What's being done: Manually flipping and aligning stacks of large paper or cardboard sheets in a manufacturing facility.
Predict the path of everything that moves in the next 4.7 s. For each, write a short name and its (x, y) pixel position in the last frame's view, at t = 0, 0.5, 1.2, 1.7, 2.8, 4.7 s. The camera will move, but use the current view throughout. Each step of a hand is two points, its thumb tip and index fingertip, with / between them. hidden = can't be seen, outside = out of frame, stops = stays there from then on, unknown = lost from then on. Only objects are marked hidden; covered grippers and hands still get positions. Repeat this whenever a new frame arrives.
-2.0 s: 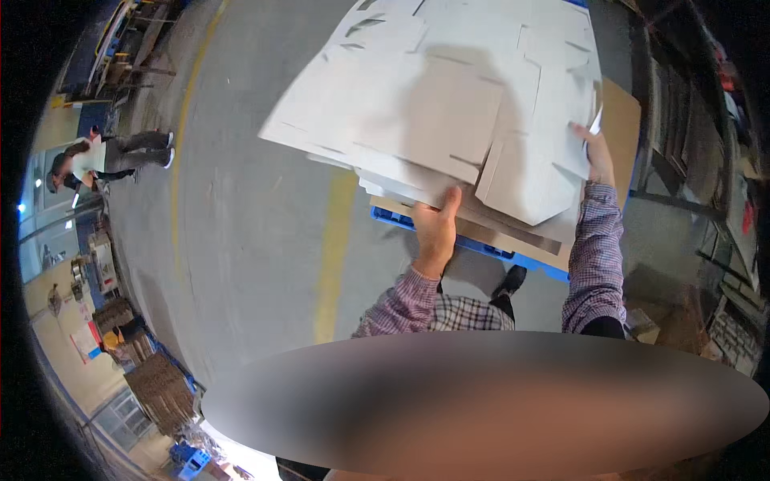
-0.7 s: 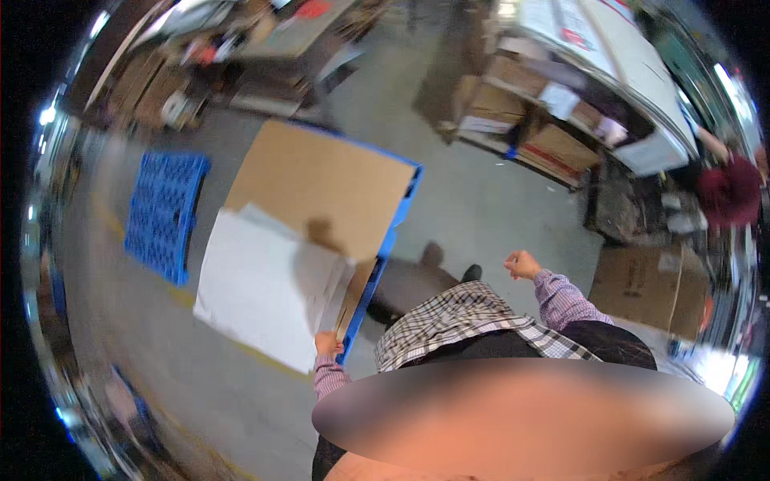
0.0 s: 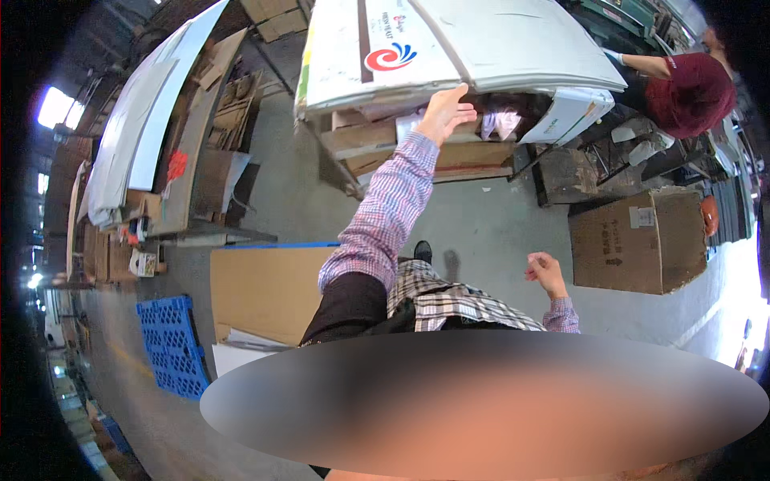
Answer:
stack of white die-cut cardboard sheets: (517, 42) (509, 16) (519, 27) (519, 68) (521, 75) (383, 340)
left hand: (464, 90)/(462, 95) (458, 31)/(467, 53) (463, 48)/(460, 59) (425, 59)/(454, 73) (469, 107)/(453, 117) (400, 463)/(409, 454)
right hand: (530, 260)/(528, 260) (579, 212)/(575, 215) (596, 54)/(585, 66) (614, 80)/(601, 84) (624, 110)/(617, 116) (411, 190)/(407, 197)

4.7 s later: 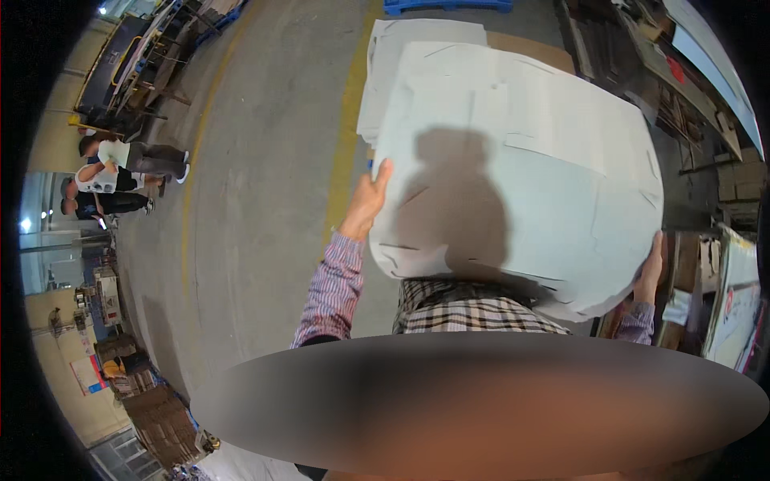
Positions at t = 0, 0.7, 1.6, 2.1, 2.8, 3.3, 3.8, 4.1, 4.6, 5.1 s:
stack of white die-cut cardboard sheets: (517, 171) (426, 74) (526, 204) stops
left hand: (387, 161)/(380, 174) (330, 102)/(334, 130) (382, 216)/(379, 220) (414, 353)/(418, 359) (476, 340)/(483, 334) (444, 342)/(450, 338) (446, 355)/(450, 351) (342, 414)/(350, 411) (341, 437)/(348, 433) outside
right hand: (658, 234)/(643, 227) (581, 102)/(574, 113) (513, 207)/(523, 214) (500, 153)/(507, 156) (403, 181)/(408, 177) (348, 265)/(353, 259) (325, 335)/(329, 328) (307, 359)/(309, 353) (298, 398)/(299, 394) (329, 421)/(329, 416)

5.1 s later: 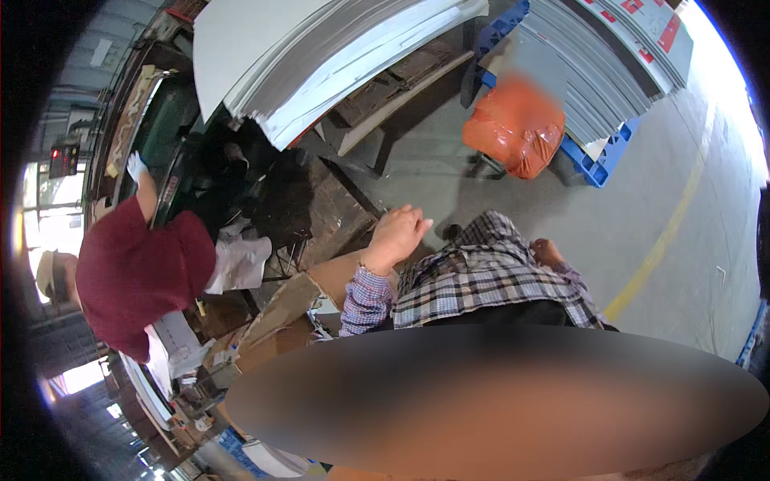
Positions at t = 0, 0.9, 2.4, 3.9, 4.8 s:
bunch of plain white paperboard sheets: (277, 42) (277, 42) (277, 42) (277, 42) (271, 66)
left hand: (430, 227)/(417, 229) (381, 138)/(377, 143) (346, 163)/(336, 162) (332, 179)/(330, 159) (378, 76)/(390, 57)
right hand: (529, 243)/(528, 247) (504, 183)/(506, 175) (424, 66)/(415, 62) (398, 76)/(398, 73) (404, 42)/(405, 39)

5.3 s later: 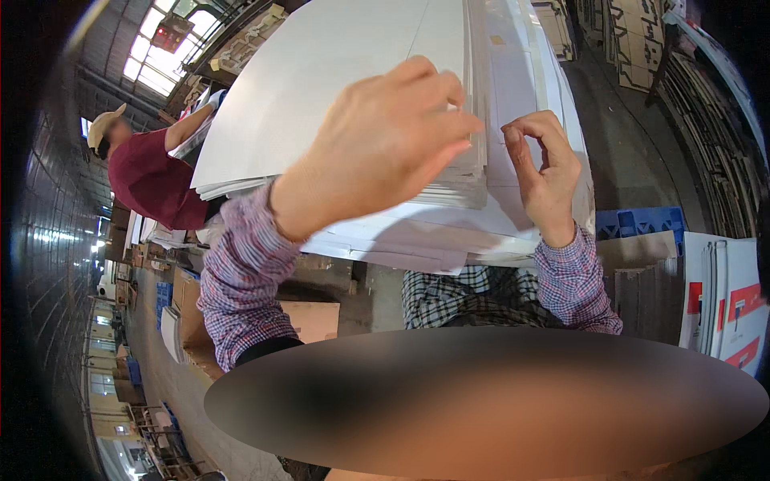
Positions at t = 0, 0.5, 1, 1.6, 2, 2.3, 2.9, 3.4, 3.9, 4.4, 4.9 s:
bunch of plain white paperboard sheets: (343, 78) (336, 91) (329, 108) (301, 133) (291, 129) (293, 122) (296, 132) stops
left hand: (447, 145)/(469, 127) (441, 172)/(449, 144) (426, 171)/(422, 153) (392, 189)/(383, 172) (376, 178)/(373, 163) (377, 163)/(373, 150) (378, 181)/(373, 171) (375, 188)/(368, 181) (379, 180)/(378, 171) stops
right hand: (507, 134)/(510, 132) (504, 135)/(506, 132) (452, 165)/(450, 153) (421, 173)/(412, 152) (403, 182)/(401, 153) (396, 183)/(392, 160) (404, 186)/(400, 160) (398, 188)/(395, 164) (411, 184)/(408, 155) (413, 182)/(407, 161) (412, 177)/(410, 149)

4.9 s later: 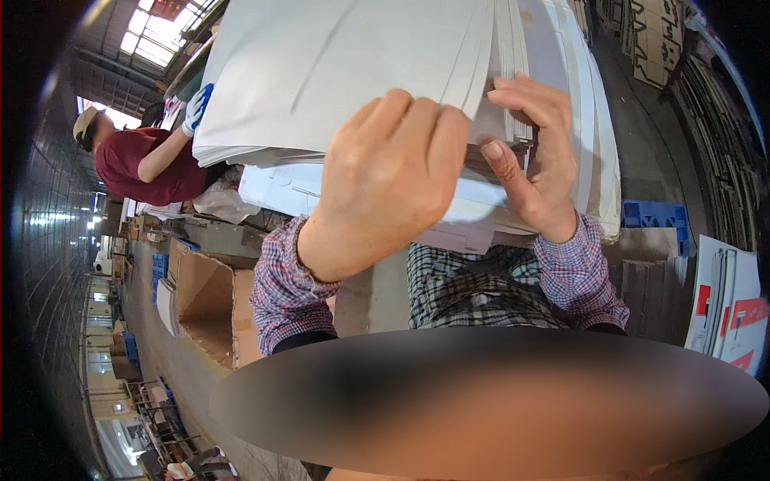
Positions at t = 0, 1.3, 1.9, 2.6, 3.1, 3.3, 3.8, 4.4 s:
bunch of plain white paperboard sheets: (343, 66) (345, 70) (350, 70) (366, 55) (369, 63) (361, 64) (363, 71) (368, 67)
left hand: (439, 141)/(446, 123) (457, 137)/(459, 133) (449, 139)/(459, 127) (475, 140)/(471, 134) (461, 152)/(461, 146) (467, 133)/(466, 123) (461, 145)/(465, 139) (488, 130)/(490, 121)
right hand: (484, 139)/(486, 104) (471, 148)/(474, 120) (496, 143)/(499, 109) (492, 139)/(491, 115) (524, 132)/(506, 110) (511, 139)/(505, 113) (493, 150)/(492, 123) (494, 150)/(499, 121)

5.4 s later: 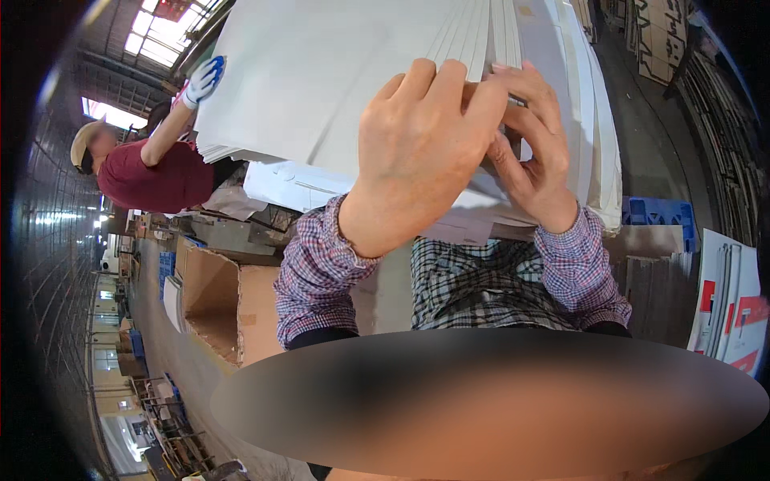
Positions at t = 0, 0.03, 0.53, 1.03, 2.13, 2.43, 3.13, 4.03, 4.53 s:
bunch of plain white paperboard sheets: (339, 70) (340, 70) (341, 73) (343, 69) (350, 70) (350, 67) (342, 71) (354, 65) (356, 73)
left hand: (464, 116)/(469, 104) (469, 119)/(472, 105) (451, 135)/(455, 129) (469, 121)/(471, 111) (465, 117)/(477, 113) (469, 128)/(472, 121) (459, 119)/(463, 110) (478, 127)/(481, 120) (491, 104)/(495, 104)
right hand: (477, 131)/(480, 103) (477, 131)/(480, 103) (492, 127)/(484, 104) (478, 137)/(481, 104) (486, 134)/(491, 101) (521, 116)/(505, 97) (519, 122)/(520, 86) (543, 113)/(516, 97) (494, 137)/(501, 105)

